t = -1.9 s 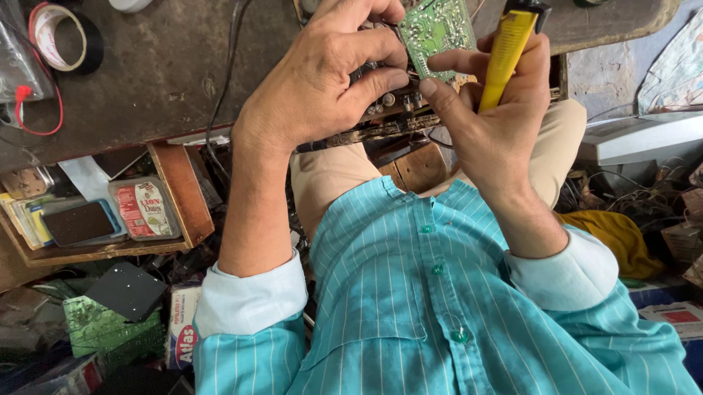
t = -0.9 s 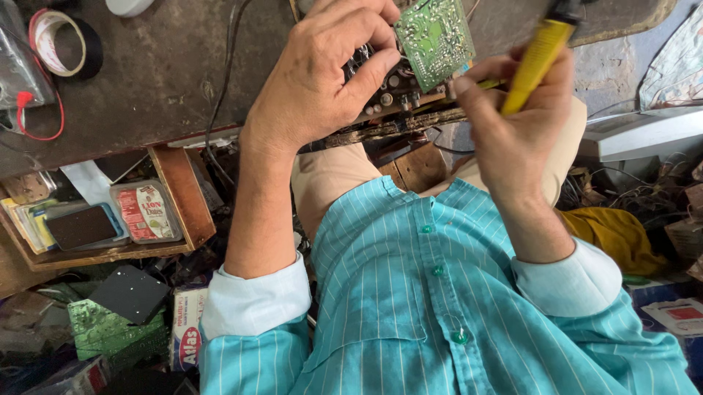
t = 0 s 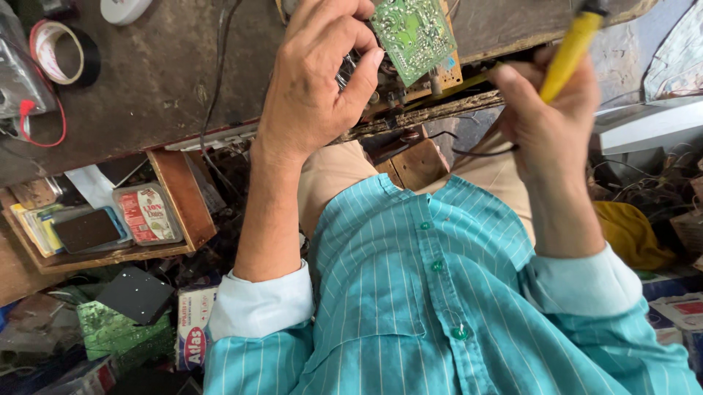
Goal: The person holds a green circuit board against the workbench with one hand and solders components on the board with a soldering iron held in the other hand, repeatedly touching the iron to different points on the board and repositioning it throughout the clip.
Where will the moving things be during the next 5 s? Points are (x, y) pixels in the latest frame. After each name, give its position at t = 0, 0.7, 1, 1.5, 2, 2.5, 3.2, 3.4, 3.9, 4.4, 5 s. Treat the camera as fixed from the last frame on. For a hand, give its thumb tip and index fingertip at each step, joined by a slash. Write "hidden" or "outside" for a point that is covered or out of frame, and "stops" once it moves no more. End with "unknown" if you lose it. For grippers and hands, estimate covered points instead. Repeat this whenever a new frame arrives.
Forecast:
yellow-handled soldering iron: (589, 20) (517, 10) (527, 13) (506, 15) (540, 27) (617, 73) (584, 54) (579, 55) (568, 54) stops
left hand: (378, 53)/(360, 54) (389, 58)/(382, 48) (395, 56)/(392, 48) (392, 49)/(381, 44) (393, 40)/(381, 38) (392, 35)/(381, 38) (411, 26)/(402, 25) stops
right hand: (506, 75)/(542, 60) (442, 67)/(481, 46) (444, 67)/(489, 47) (438, 70)/(472, 48) (492, 65)/(507, 46) (625, 124)/(645, 88) (601, 98)/(623, 69) (598, 98)/(619, 67) (594, 98)/(608, 69) stops

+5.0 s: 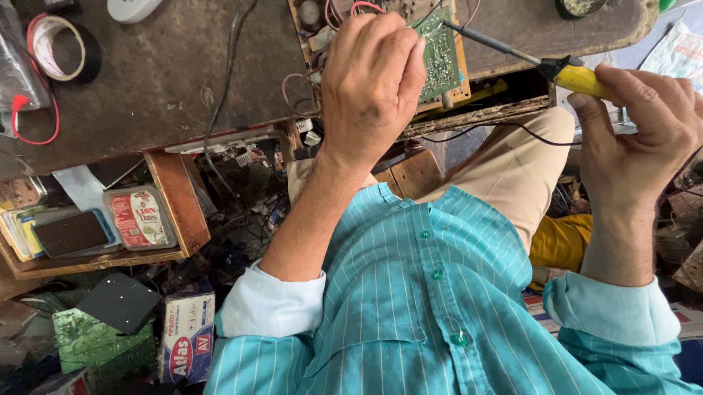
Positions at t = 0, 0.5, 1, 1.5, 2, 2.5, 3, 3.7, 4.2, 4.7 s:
yellow-handled soldering iron: (565, 74) (574, 75) (566, 73) (566, 73) (577, 68) (571, 79) (645, 111) (584, 116) (580, 81) (579, 75)
left hand: (421, 38)/(412, 37) (422, 40)/(415, 37) (423, 38)/(414, 37) (425, 36)/(416, 35) (415, 38)/(407, 37) (414, 47)/(407, 43) (418, 64)/(410, 62) (409, 57)/(400, 56) (413, 52)/(404, 49) (416, 52)/(407, 49)
right hand: (586, 117)/(600, 89) (590, 115)/(612, 89) (588, 112)/(603, 86) (587, 114)/(606, 85) (595, 112)/(616, 85) (591, 117)/(613, 91) (642, 144)/(673, 122) (598, 144)/(622, 117) (599, 124)/(625, 96) (601, 118)/(623, 87)

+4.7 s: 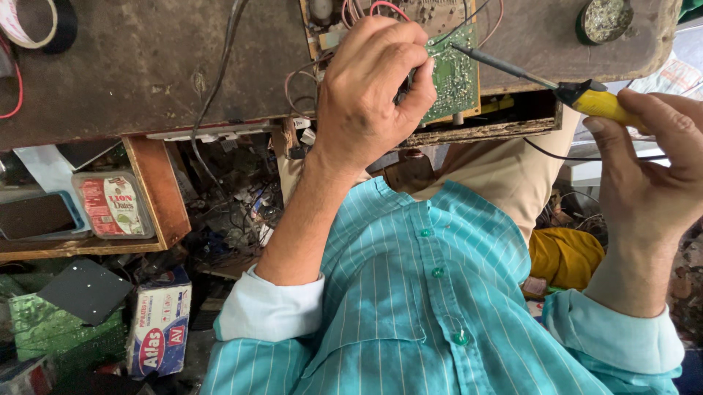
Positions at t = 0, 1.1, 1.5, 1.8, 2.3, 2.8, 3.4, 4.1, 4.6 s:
yellow-handled soldering iron: (582, 99) (589, 89) (590, 88) (590, 95) (692, 86) (660, 53) (658, 39) (593, 105) (589, 102)
right hand: (598, 143)/(623, 116) (605, 131)/(630, 102) (608, 137)/(631, 107) (605, 136)/(631, 108) (694, 120)/outside (668, 99)/(699, 73) (669, 85)/(699, 57) (608, 150)/(633, 125) (604, 148)/(628, 122)

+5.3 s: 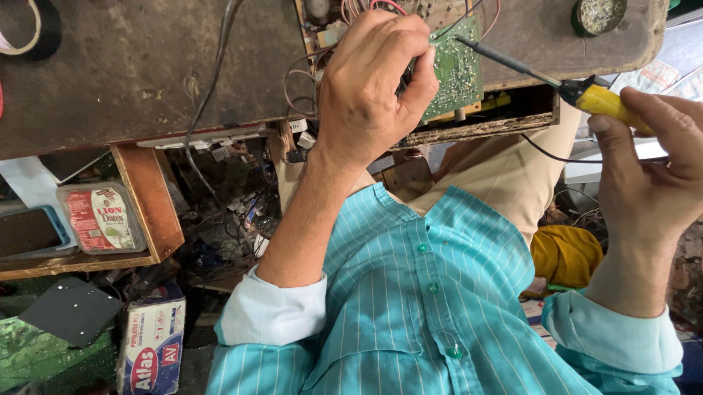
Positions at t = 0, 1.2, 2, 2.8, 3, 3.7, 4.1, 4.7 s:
yellow-handled soldering iron: (585, 97) (591, 103) (581, 98) (591, 146) (599, 144) (599, 153) (583, 143) (574, 153)
left hand: (427, 50)/(419, 51) (438, 43)/(428, 42) (427, 43)/(420, 43) (415, 63)/(403, 65) (416, 63)/(405, 63) (421, 57)/(410, 57) (409, 73)/(395, 76) (413, 73)/(398, 78)
right hand: (603, 142)/(626, 115) (605, 150)/(627, 126) (596, 143)/(619, 115) (595, 174)/(629, 158) (599, 174)/(634, 157) (594, 187)/(621, 172) (582, 177)/(609, 162) (576, 182)/(602, 166)

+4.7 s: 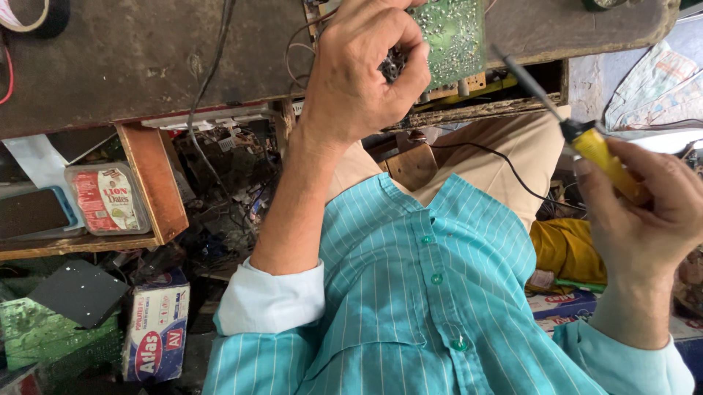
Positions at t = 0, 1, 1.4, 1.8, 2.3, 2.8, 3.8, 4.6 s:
yellow-handled soldering iron: (583, 138) (571, 144) (545, 174) (546, 164) (540, 160) (539, 159) (537, 157) (546, 159)
left hand: (417, 52)/(401, 56) (416, 76)/(398, 80) (419, 72)/(406, 79) (428, 77)/(415, 77) (434, 71)/(418, 74) (435, 69)/(418, 73) (429, 71)/(417, 71) (428, 69)/(410, 79)
right hand: (585, 167)/(612, 151) (578, 171)/(599, 156) (550, 193)/(574, 181) (551, 187)/(572, 174) (544, 180)/(569, 167) (544, 179)/(567, 167) (541, 178)/(564, 163) (551, 179)/(577, 167)

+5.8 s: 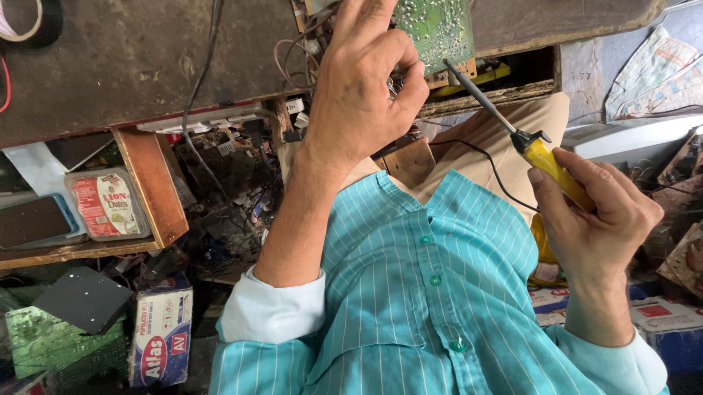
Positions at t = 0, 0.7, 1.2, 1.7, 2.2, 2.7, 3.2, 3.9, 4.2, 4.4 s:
yellow-handled soldering iron: (533, 148) (541, 157) (531, 150) (530, 147) (529, 145) (530, 146) (559, 153) (571, 138) (552, 172) (547, 175)
left hand: (412, 62)/(401, 71) (398, 63)/(385, 70) (410, 61)/(392, 65) (414, 61)/(397, 66) (416, 60)/(397, 67) (414, 57)/(395, 65) (407, 66)/(395, 69) (410, 59)/(393, 61) (403, 63)/(392, 64) (400, 66)/(385, 70)
right hand: (542, 171)/(564, 157) (546, 177)/(572, 162) (537, 169)/(560, 154) (537, 167)/(561, 145) (537, 165)/(559, 147) (537, 164)/(560, 145) (566, 179)/(589, 164) (578, 175)/(604, 156) (564, 198)/(585, 179) (558, 197)/(580, 179)

